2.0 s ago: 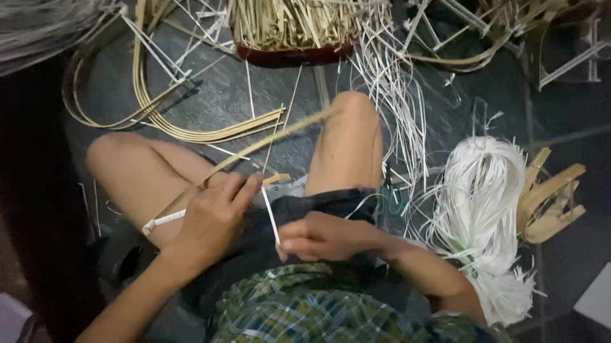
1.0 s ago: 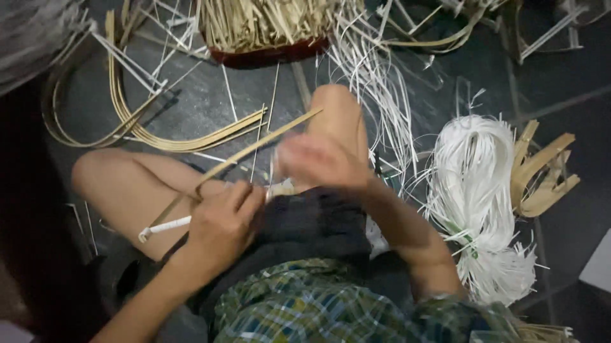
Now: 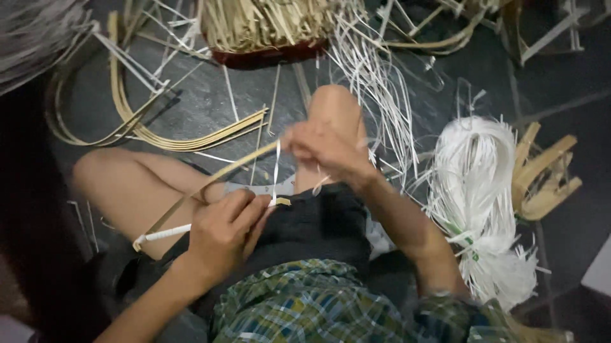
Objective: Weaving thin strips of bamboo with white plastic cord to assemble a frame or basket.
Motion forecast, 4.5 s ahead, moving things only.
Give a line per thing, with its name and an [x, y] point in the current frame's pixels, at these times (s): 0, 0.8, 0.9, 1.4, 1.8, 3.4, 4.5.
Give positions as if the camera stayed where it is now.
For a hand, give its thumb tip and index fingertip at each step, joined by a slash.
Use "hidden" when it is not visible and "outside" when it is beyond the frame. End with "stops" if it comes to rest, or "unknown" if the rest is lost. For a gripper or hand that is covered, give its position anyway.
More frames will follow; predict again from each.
bent bamboo frame with white-wrapped crossbar: [202, 186] [198, 185] [199, 186] [201, 187] [229, 169] hidden outside
white plastic cord: [277, 167] [267, 206] [272, 189] [278, 225] [286, 201] hidden [256, 217]
short bamboo stick: hidden hidden hidden hidden hidden [247, 33] [215, 193]
left hand: [269, 211]/[268, 199] [260, 205]/[259, 191] [266, 209]/[262, 202] [259, 201]/[258, 195] [260, 189]/[265, 188] [215, 69]/[229, 44] [188, 215]/[197, 193]
right hand: [290, 135]/[286, 152] [281, 223]/[279, 225] [277, 173]/[274, 180] [293, 255]/[296, 278] [286, 197]/[271, 192] unknown

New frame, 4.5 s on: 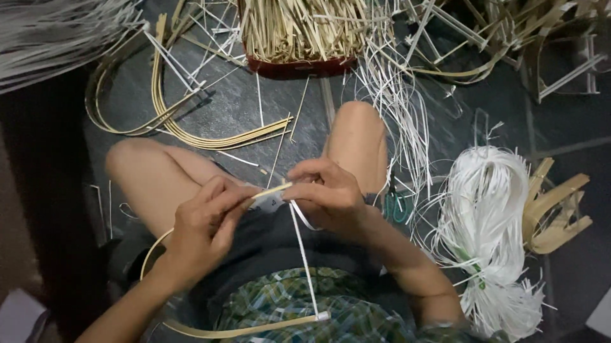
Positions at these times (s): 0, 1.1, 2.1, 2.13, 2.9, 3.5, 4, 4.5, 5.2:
bent bamboo frame with white-wrapped crossbar: [174, 322] [157, 278] [168, 275] [168, 274] [172, 267] [167, 271] [262, 271] [291, 266] [288, 276]
white plastic cord: [304, 217] [311, 199] [325, 213] [329, 212] [316, 227] [373, 200] [381, 187] [300, 214] [305, 210]
left hand: [244, 207]/[256, 188] [306, 233]/[301, 207] [290, 228]/[306, 207] [288, 229]/[307, 208] [279, 236]/[312, 206] [283, 225]/[302, 205] [282, 205]/[293, 194] [276, 208]/[293, 191] [273, 213]/[287, 198]
right hand: [293, 197]/[289, 193] [293, 191]/[291, 193] [307, 197]/[307, 197] [308, 197]/[308, 197] [319, 239]/[315, 228] [322, 209]/[317, 221] [301, 200]/[300, 184] [315, 233]/[307, 227] [320, 215]/[316, 226]

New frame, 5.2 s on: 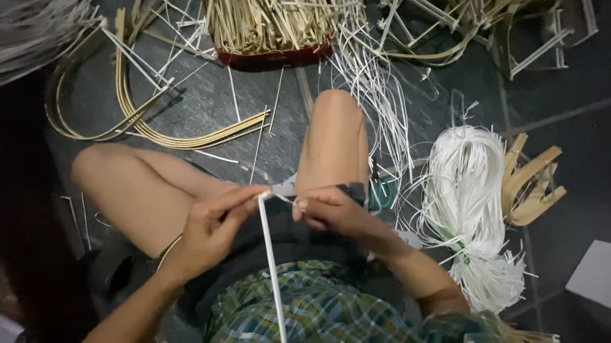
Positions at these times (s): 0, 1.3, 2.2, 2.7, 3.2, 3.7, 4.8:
bent bamboo frame with white-wrapped crossbar: [272, 267] [213, 270] [281, 257] [252, 275] [198, 253] [182, 246] [294, 280]
white plastic cord: [286, 199] [339, 221] [291, 181] [302, 149] [285, 160] [295, 188] [297, 205]
left hand: [252, 205]/[265, 189] [206, 151]/[211, 137] [264, 190]/[275, 177] [266, 168]/[274, 159] [255, 170]/[266, 158] [257, 174]/[267, 157] [314, 239]/[328, 237]
right hand: [302, 204]/[298, 214] [461, 249]/[448, 235] [278, 187]/[276, 170] [331, 140]/[319, 123] [305, 148]/[294, 139] [319, 220]/[313, 220] [245, 160]/[244, 158]

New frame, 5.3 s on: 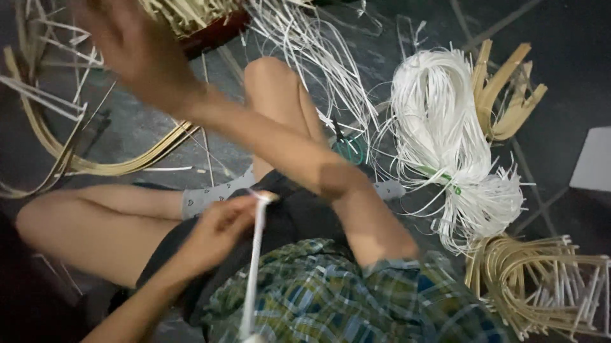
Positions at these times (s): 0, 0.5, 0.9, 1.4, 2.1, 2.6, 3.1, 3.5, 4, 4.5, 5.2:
bent bamboo frame with white-wrapped crossbar: [254, 267] [126, 153] [161, 33] [262, 8] [235, 22] outside outside stops
white plastic cord: [259, 133] [288, 46] hidden hidden hidden hidden hidden hidden hidden hidden hidden
green-handled scissors: [347, 145] [347, 145] [335, 147] [338, 159] [320, 182] [337, 151] hidden hidden hidden [346, 155] [346, 155]
bundle of curved bamboo strips: [81, 164] [81, 164] [81, 164] [81, 164] [81, 164] [81, 164] [81, 164] [81, 164] outside outside outside
left hand: [254, 214]/[263, 214] [77, 141]/[86, 144] [159, 93]/[169, 83] [233, 116]/[230, 100] [249, 136]/[258, 123] [62, 152]/[16, 132] [22, 182]/[11, 170] outside outside outside outside
right hand: [86, 11]/[91, 21] [297, 137]/[283, 102] [333, 145]/[338, 143] [338, 160]/[338, 153] [316, 169]/[302, 161] [342, 147]/[348, 138] [349, 118]/[341, 124] [354, 135]/[345, 138] [356, 139]/[346, 140] [343, 142]/[333, 139] [333, 134]/[325, 135]

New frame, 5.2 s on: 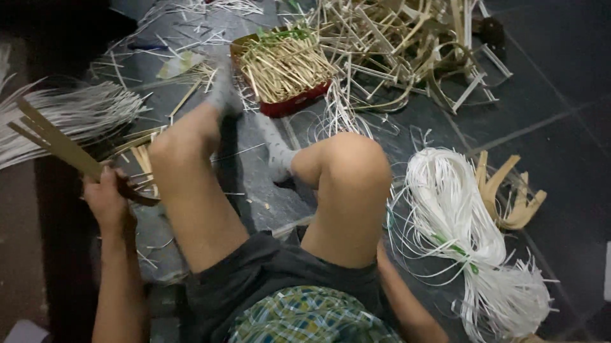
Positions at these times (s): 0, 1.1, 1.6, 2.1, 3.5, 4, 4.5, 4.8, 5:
bundle of curved bamboo strips: [91, 170] [179, 203] [144, 275] [142, 223] [135, 204] [128, 230] stops
red tin of short bamboo sticks: [282, 70] [282, 70] [282, 70] [266, 85] [265, 97] [279, 112] stops
single curved bamboo strip: hidden hidden hidden hidden hidden [100, 205] [97, 185] [113, 183] [139, 202]
short bamboo stick: hidden hidden hidden hidden hidden [280, 108] [247, 116] [237, 140] [197, 184]
left hand: [107, 168]/[109, 166] [178, 234]/[186, 224] [194, 262]/[193, 252] [207, 210]/[201, 196] [182, 204]/[177, 189] [160, 198]/[156, 190] [85, 195]/[78, 186] [145, 216]/[139, 204] [194, 228]/[189, 215]
right hand: [366, 225]/[359, 226] [309, 212]/[305, 212] [263, 137]/[262, 136] [249, 130]/[253, 128] [283, 126]/[287, 124] [284, 121]/[285, 121] [277, 133]/[270, 132] [255, 153]/[255, 151] [227, 189]/[225, 185]

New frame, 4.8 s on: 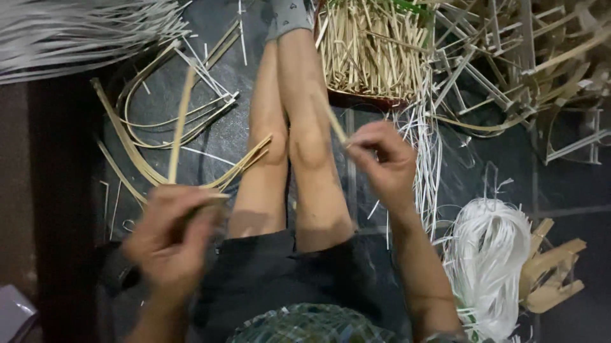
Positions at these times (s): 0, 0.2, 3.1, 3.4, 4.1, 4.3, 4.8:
single curved bamboo strip: [176, 152] [199, 174] hidden [227, 134] [214, 196] [213, 197] [218, 204]
short bamboo stick: [333, 121] [274, 173] hidden hidden [311, 271] [314, 273] [276, 242]
white plastic cord: hidden hidden [388, 136] [323, 205] [340, 274] [308, 254] [303, 239]
left hand: [209, 208]/[205, 194] [255, 225]/[256, 211] unknown
right hand: [350, 148]/[351, 145] [309, 194]/[308, 187] [385, 171]/[387, 161] [379, 211]/[380, 201] [307, 244]/[296, 232] [300, 226]/[291, 225] [316, 240]/[302, 235]

